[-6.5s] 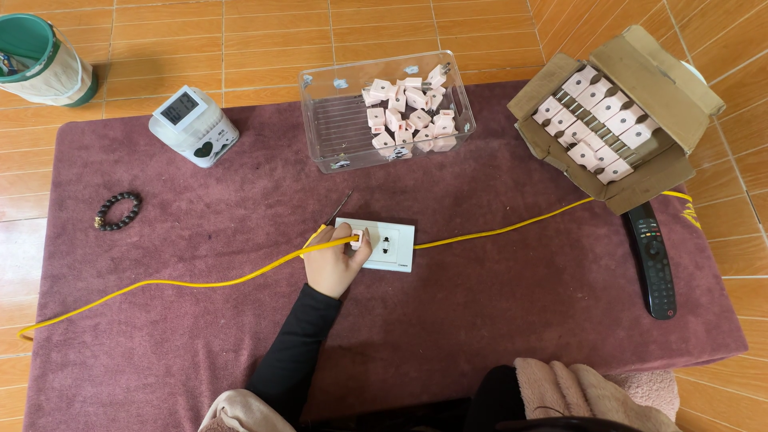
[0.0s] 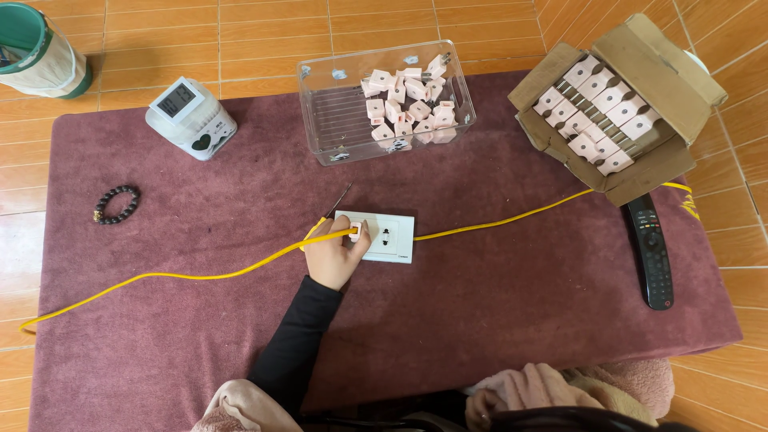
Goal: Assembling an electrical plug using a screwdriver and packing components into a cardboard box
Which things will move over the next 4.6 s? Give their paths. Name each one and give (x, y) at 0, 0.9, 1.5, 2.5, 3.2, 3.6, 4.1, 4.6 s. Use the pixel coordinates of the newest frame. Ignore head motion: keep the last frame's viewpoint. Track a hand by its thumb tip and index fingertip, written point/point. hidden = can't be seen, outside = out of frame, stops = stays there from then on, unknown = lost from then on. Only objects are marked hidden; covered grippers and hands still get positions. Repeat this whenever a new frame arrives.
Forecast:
right hand: (540, 394)/(509, 411) (536, 410)/(499, 380) (588, 414)/(589, 396) (374, 266)/(378, 198) (372, 259)/(369, 199) (373, 262)/(372, 191) (373, 263)/(374, 183) (373, 262)/(370, 190)

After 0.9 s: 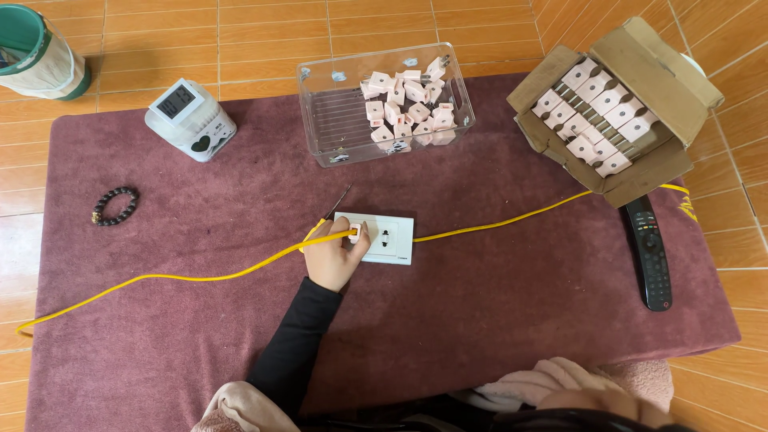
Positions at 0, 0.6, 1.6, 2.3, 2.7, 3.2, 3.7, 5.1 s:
right hand: (535, 410)/(499, 380) (587, 413)/(589, 396) (373, 266)/(377, 198) (372, 259)/(368, 199) (372, 263)/(371, 192) (372, 263)/(373, 184) (373, 263)/(369, 190) (372, 264)/(368, 196)

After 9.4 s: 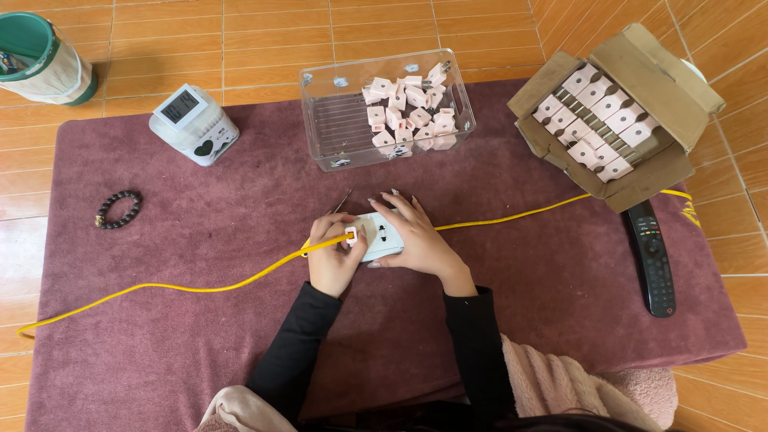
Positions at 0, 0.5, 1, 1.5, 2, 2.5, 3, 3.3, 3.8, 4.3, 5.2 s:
white socket box with cord: (377, 235) (378, 236) (378, 236) (378, 236) (378, 234) (376, 227) (464, 190) (457, 191) (467, 203) stops
yellow cable with stripped end: (198, 290) (198, 290) (198, 290) (198, 290) (198, 289) (183, 302) (185, 287) (188, 280) (200, 282) (217, 273) (220, 281)
pink plug body shell: (352, 235) (352, 236) (351, 236) (352, 236) (353, 236) (342, 235) (349, 229) (355, 222) (367, 235) (392, 217) (406, 209)
pink plug cover shell: hidden hidden hidden hidden hidden hidden hidden hidden hidden (385, 205) (374, 183)
left hand: (364, 233)/(345, 253) (364, 234)/(345, 254) (365, 234)/(346, 253) (364, 234)/(345, 253) (362, 231)/(347, 250) (338, 236)/(337, 246) (345, 229)/(344, 241) (354, 221)/(350, 233) (372, 237)/(364, 240) (380, 255)/(372, 252) (365, 240)/(359, 240)
right hand: (373, 267)/(370, 199) (373, 267)/(370, 199) (374, 267)/(370, 199) (373, 268)/(369, 198) (371, 270)/(367, 203) (376, 258)/(385, 204) (445, 212)/(493, 190) (438, 205)/(484, 169) (376, 224)/(374, 233) (395, 202)/(394, 196) (396, 202)/(391, 177)

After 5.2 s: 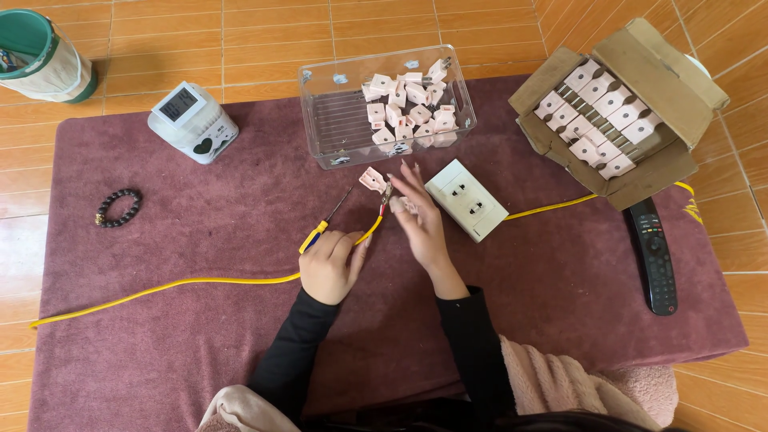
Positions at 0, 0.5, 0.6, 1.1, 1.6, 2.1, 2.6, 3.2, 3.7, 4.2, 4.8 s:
yellow-handled screwdriver: (325, 222) (325, 222) (325, 222) (323, 218) (327, 216) (334, 224) (339, 226) (345, 226) (338, 229) (342, 235) (355, 264)
metal plug prong: (386, 196) (388, 201) (387, 200) (392, 197) (388, 196) (387, 206) (386, 210) (386, 211) (386, 211) (386, 211) (393, 202)
left hand: (365, 238)/(358, 238) (360, 237)/(353, 234) (339, 227)/(333, 221) (322, 233)/(323, 216) (334, 231)/(324, 213) (331, 229)/(335, 223) (329, 231)/(334, 226) (331, 233)/(337, 228) (334, 233)/(337, 223) (331, 229)/(337, 230) (350, 253)/(347, 257)
right hand: (395, 199)/(390, 175) (383, 213)/(398, 182) (384, 213)/(395, 186) (387, 206)/(393, 194) (393, 201)/(395, 191) (394, 203)/(393, 193) (391, 207)/(390, 198) (391, 210)/(389, 200) (390, 212)/(390, 203) (392, 211)/(391, 202) (401, 200)/(399, 195)

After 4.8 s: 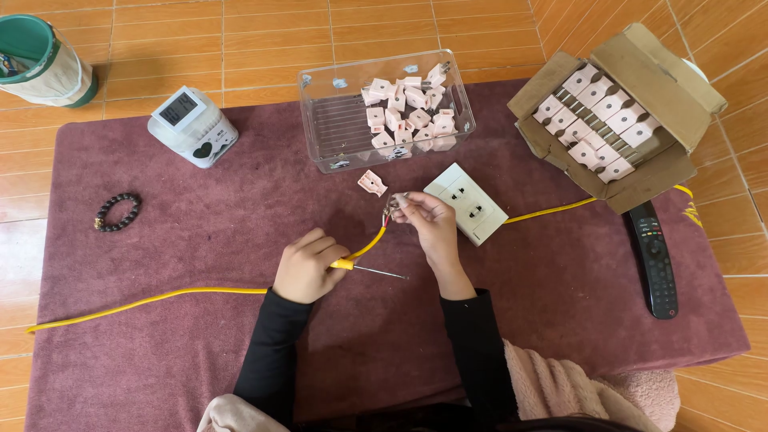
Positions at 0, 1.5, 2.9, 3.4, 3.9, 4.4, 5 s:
yellow cable with stripped end: (218, 289) (220, 292) (216, 287) (185, 266) stops
yellow-handled screwdriver: (352, 266) (333, 235) (349, 265) (348, 251) (358, 260) (358, 258) (338, 250)
metal plug prong: (391, 204) (386, 218) (391, 207) (369, 227) (368, 247) (367, 244) (348, 234)
left hand: (349, 255)/(345, 258) (327, 239)/(334, 229) (341, 261)/(341, 253) (345, 240)/(347, 237) (353, 247)/(367, 239) (352, 250)/(360, 243) (334, 237)/(339, 234)
right hand: (399, 202)/(398, 197) (387, 215)/(385, 210) (397, 204)/(398, 200) (374, 229)/(370, 222) (371, 249)/(369, 222) (374, 241)/(371, 216) (367, 233)/(365, 202)

